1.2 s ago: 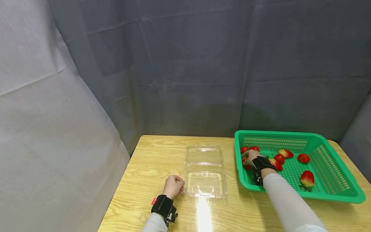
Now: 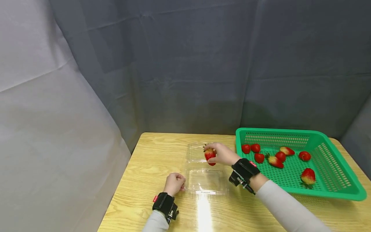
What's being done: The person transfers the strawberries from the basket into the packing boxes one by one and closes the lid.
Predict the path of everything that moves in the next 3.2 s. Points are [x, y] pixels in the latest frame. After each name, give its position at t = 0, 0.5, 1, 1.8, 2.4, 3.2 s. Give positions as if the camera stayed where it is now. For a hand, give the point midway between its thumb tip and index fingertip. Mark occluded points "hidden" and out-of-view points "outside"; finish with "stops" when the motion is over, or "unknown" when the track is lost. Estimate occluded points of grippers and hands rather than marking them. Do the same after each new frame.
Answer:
long red strawberry with green leaves: [210, 156] [197, 177] [197, 180] [202, 180] stops
small round red strawberry: [259, 158] [259, 158] [259, 158] [259, 158] [258, 157] [241, 132]
right hand: [211, 155] [199, 175] [199, 178] [255, 137] [261, 155] [242, 133]

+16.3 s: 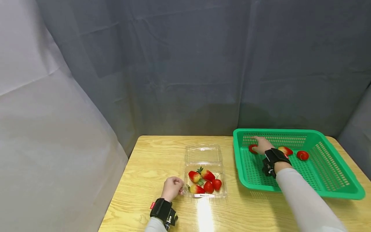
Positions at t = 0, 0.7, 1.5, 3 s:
small round red strawberry: [253, 149] [254, 156] [213, 146] [192, 181]
right hand: [254, 142] [255, 154] [215, 146] [223, 138]

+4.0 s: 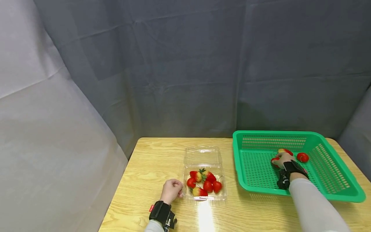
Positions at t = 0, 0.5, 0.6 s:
small round red strawberry: [275, 160] [263, 142] [253, 137]
right hand: [278, 158] [264, 141] [254, 135]

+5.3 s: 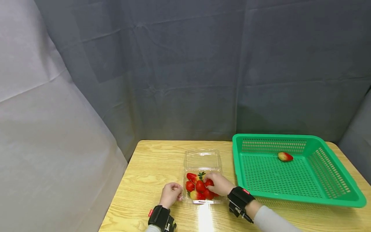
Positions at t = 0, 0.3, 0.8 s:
right hand: [211, 183] [210, 181] [254, 139]

